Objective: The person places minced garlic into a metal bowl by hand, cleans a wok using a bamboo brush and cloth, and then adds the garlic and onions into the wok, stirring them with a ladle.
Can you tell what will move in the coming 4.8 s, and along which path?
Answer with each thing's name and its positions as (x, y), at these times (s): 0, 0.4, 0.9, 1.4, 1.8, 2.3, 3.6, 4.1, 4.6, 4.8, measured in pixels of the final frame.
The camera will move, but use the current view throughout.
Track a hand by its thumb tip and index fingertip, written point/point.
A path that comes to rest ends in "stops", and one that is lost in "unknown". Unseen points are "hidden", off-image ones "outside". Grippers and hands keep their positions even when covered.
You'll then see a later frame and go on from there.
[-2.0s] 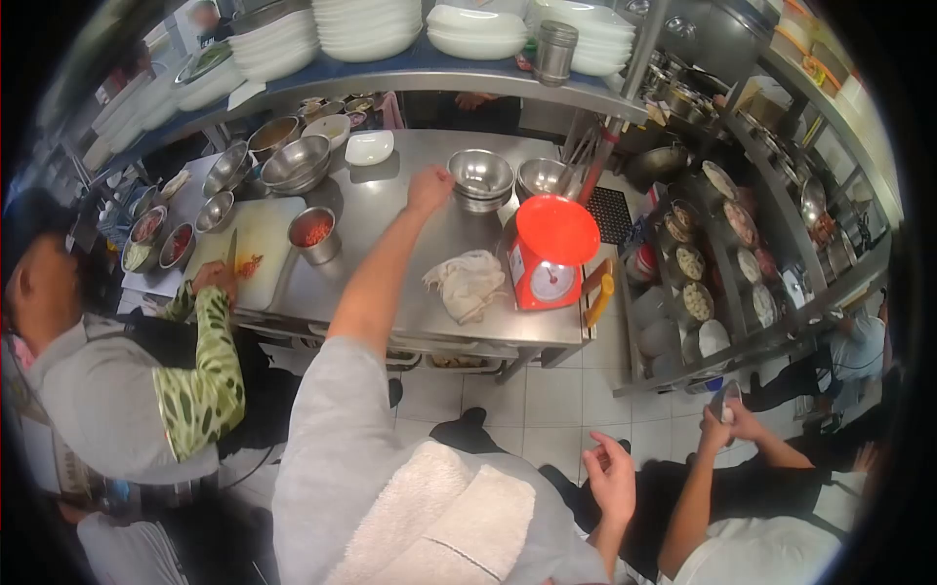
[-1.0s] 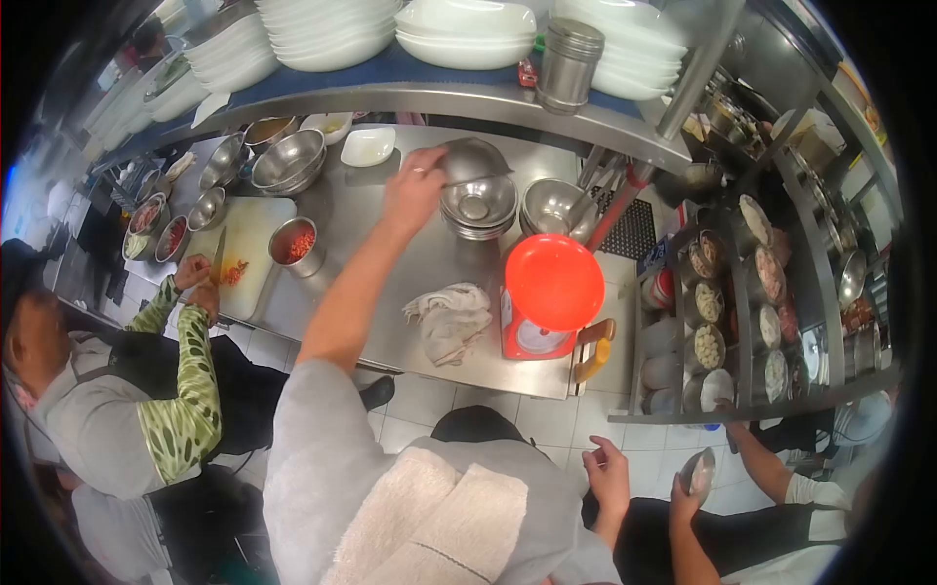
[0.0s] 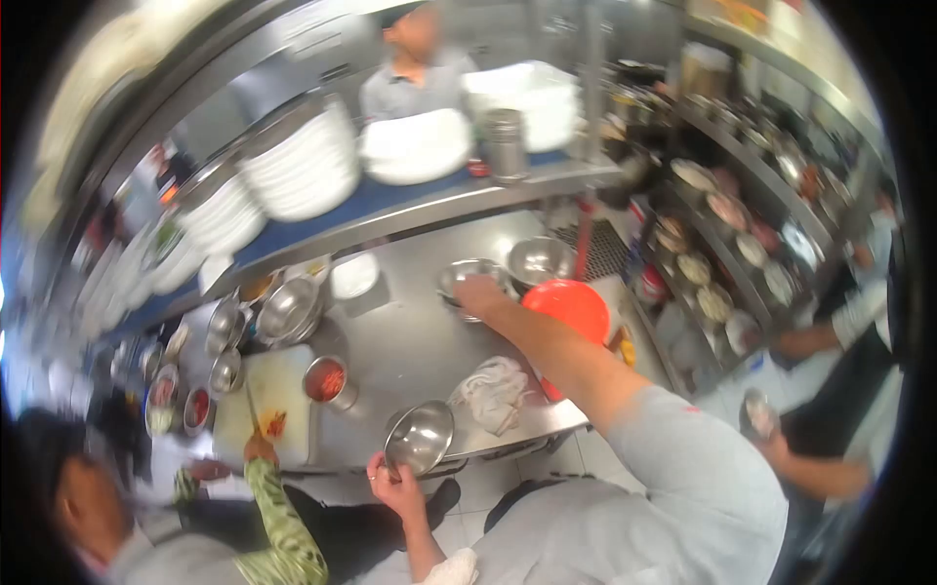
steel mixing bowl: (420, 437) (435, 412) (441, 409) (457, 424) (453, 407) (473, 412) (769, 256) (742, 214) (713, 157) (720, 161)
steel mixing bowl: (470, 279) (470, 269) (483, 266) (502, 257) (495, 263) (451, 240) (498, 266) (498, 266) hidden hidden
left hand: (400, 465)/(399, 473) (402, 435)/(402, 437) (409, 433)/(406, 441) (422, 434)/(416, 446) (421, 423)/(416, 430) (438, 421)/(431, 434) (756, 264)/(754, 263) (727, 209)/(725, 207) (699, 156)/(696, 151) (708, 151)/(702, 147)
right hand: (465, 310)/(465, 297) (486, 242)/(481, 246) (500, 251)/(498, 253) (515, 242)/(516, 247) (504, 254)/(508, 240) (458, 274)/(447, 264) (833, 274)/(832, 263) (802, 231)/(802, 214) (751, 162)/(755, 155) (745, 144)/(750, 136)

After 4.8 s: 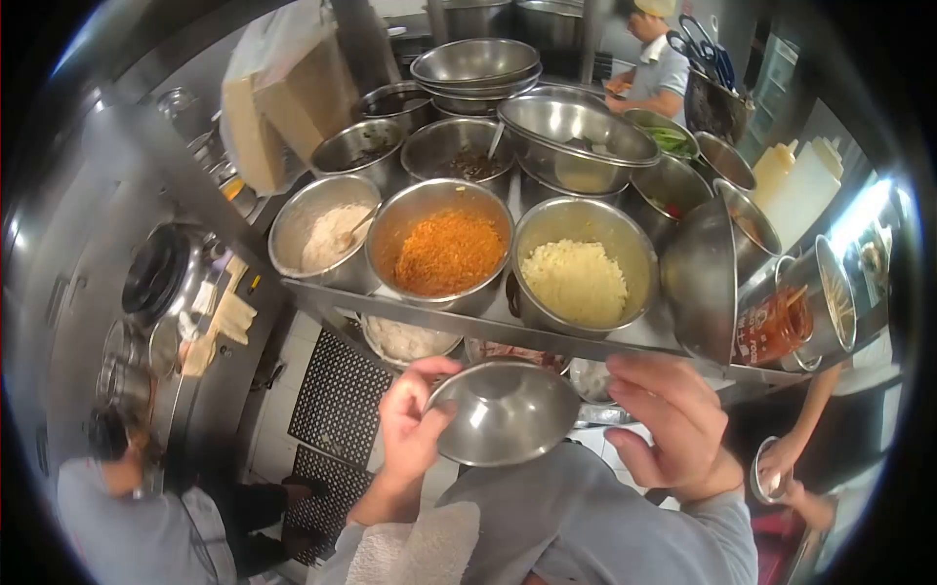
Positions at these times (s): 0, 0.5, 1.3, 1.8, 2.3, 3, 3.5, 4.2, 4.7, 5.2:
steel mixing bowl: (502, 412) (512, 422) (516, 439) (535, 449) (532, 451) (532, 448) (551, 442) (550, 444) (549, 445) (572, 452)
handful of minced garlic: hidden hidden hidden hidden (545, 286) (537, 449) (558, 437) (556, 440) (560, 441) (575, 453)
left hand: (451, 404)/(430, 410) (480, 382)/(457, 384) (486, 394)/(475, 386) (515, 399)/(512, 388) (518, 395)/(523, 381) (520, 394)/(519, 382) (531, 396)/(516, 388) (532, 399)/(538, 385) (535, 397)/(539, 383) (557, 409)/(575, 385)
right hand: (609, 432)/(619, 385) (508, 347)/(571, 303) (523, 316)/(578, 337) (511, 314)/(563, 327) (518, 268)/(562, 285) (538, 442)/(537, 427) (605, 295)/(590, 280) (573, 298)/(567, 306) (580, 277)/(574, 273) (603, 476)/(595, 456)

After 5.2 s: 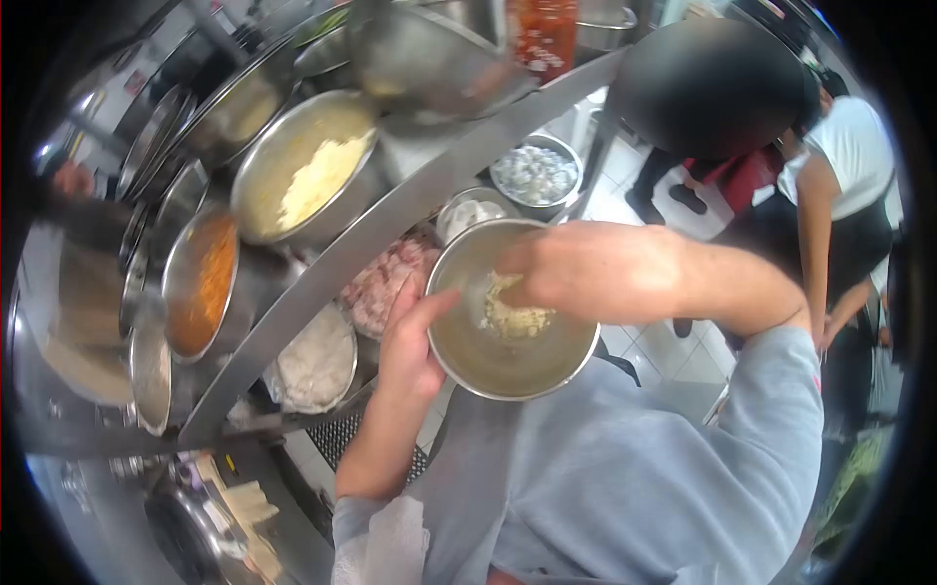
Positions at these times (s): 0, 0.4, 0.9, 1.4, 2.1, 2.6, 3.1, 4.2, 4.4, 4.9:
steel mixing bowl: (512, 312) (611, 278) (676, 152) (688, 103) (764, 128) (832, 205) (855, 254) (867, 339) (872, 353) (868, 399)
handful of minced garlic: (515, 310) (607, 272) (683, 150) (726, 134) (761, 124) (833, 206) (856, 256) (867, 339) (872, 353) (868, 399)
left hand: (452, 296)/(445, 261) (576, 244)/(562, 239) (653, 125)/(645, 124) (669, 83)/(663, 81) (758, 115)/(754, 108) (834, 193)/(831, 185) (859, 250)/(859, 242) (870, 339)/(872, 334) (874, 353)/(876, 347) (870, 401)/(873, 395)
right hand: (557, 299)/(528, 292) (631, 238)/(616, 221) (688, 79)/(687, 80) (696, 63)/(691, 54) (771, 109)/(775, 110) (830, 193)/(833, 194) (866, 237)/(871, 244) (880, 334)/(881, 337) (883, 347)/(888, 349) (878, 403)/(878, 406)

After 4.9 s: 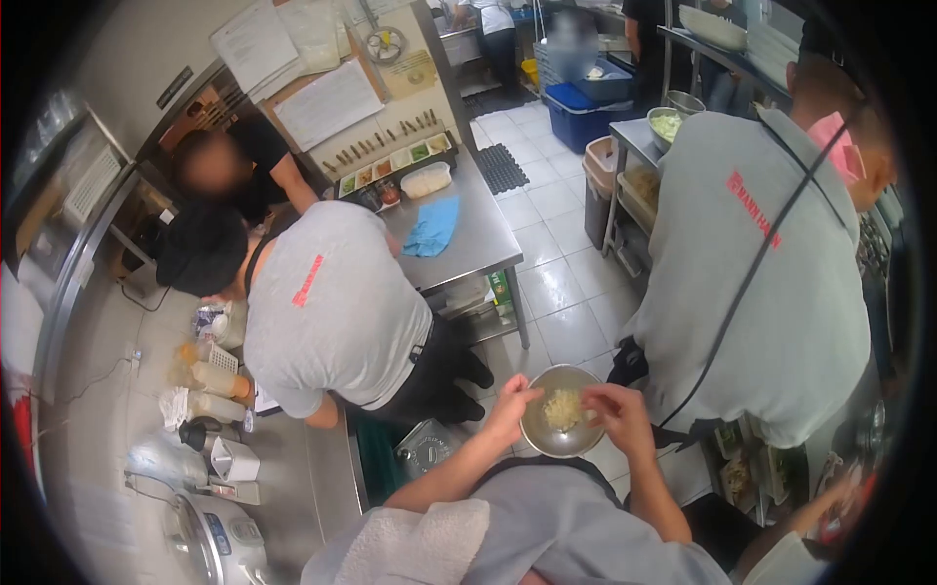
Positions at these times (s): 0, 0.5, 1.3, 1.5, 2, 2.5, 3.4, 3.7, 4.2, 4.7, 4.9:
steel mixing bowl: (564, 411) (547, 275) (619, 213) (623, 221) (620, 226) (603, 222) (614, 234) (605, 225) (566, 196) (562, 177) (556, 178)
handful of minced garlic: (562, 409) (548, 272) (611, 218) (616, 226) hidden hidden hidden (603, 231) (564, 198) (560, 179) (554, 180)
left hand: (540, 390)/(524, 394) (525, 254)/(510, 256) (523, 214)/(524, 211) (520, 216)/(519, 214) (520, 216)/(519, 217) (517, 215)/(515, 217) (523, 218)/(521, 217) (519, 206)/(515, 201) (513, 201)/(509, 202) stops
right hand: (590, 404)/(585, 391) (583, 292)/(587, 286) (626, 222)/(624, 223) (630, 227)/(627, 227) (614, 247)/(617, 249) (605, 244)/(608, 245) (623, 249)/(625, 251) (607, 238)/(611, 234) (579, 191)/(582, 193) (575, 170)/(578, 174) (569, 171)/(572, 173)

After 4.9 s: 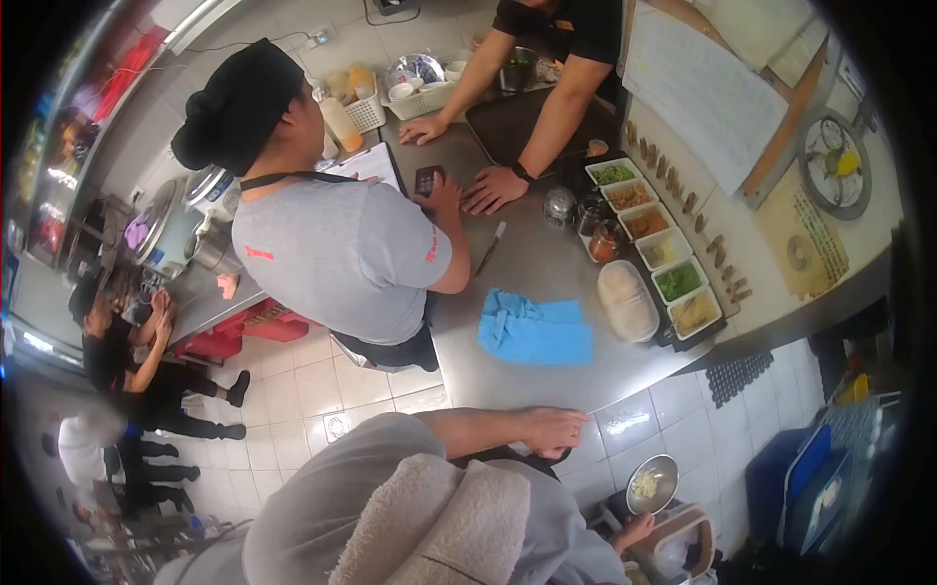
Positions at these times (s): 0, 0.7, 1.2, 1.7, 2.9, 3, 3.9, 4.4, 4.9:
steel mixing bowl: (651, 486) (682, 484) (682, 491) (669, 499) outside stops
handful of minced garlic: (646, 484) (676, 483) (677, 489) (663, 498) outside stops
left hand: (560, 450)/(565, 442) (562, 452)/(569, 446) (624, 429)/(630, 425) (628, 428)/(631, 423) (631, 433)/(630, 428) (632, 433)/(631, 428) (627, 446)/(627, 440) (651, 425)/(648, 420) (716, 450)/(714, 446)
right hand: (644, 512)/(641, 515) (682, 511)/(676, 514) (679, 518)/(676, 520) (670, 525)/(667, 524) outside outside outside outside (631, 562)/(625, 550)

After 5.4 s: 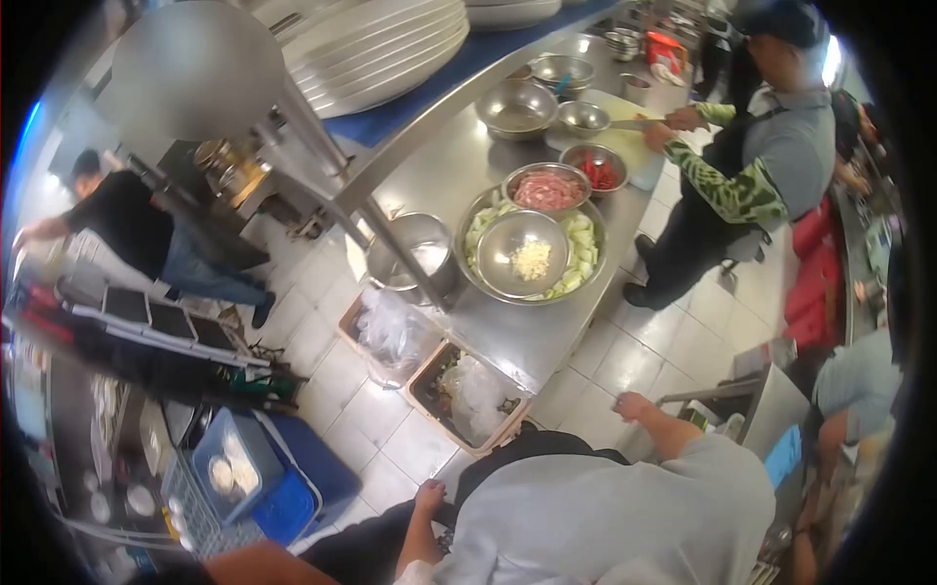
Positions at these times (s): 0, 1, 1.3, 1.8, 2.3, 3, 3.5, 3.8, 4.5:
long metal ladle with wooden handle: hidden (273, 160) (273, 160) (273, 160) (273, 160) (273, 160) (273, 160) (273, 160) (256, 140)
left hand: (443, 484)/(445, 484) (331, 438)/(332, 439) (313, 398)/(316, 400) (274, 409)/(278, 410) (253, 322)/(255, 324) (276, 282)/(278, 280) (291, 238)/(292, 239) (290, 194)/(298, 199) (280, 152)/(278, 155)
right hand: (614, 410)/(617, 408) (453, 440)/(461, 449) (447, 459)/(456, 471) (368, 376)/(376, 385) (291, 287)/(295, 293) (313, 193)/(320, 194) (333, 169)/(340, 170) (354, 142)/(361, 145) (374, 113)/(378, 112)

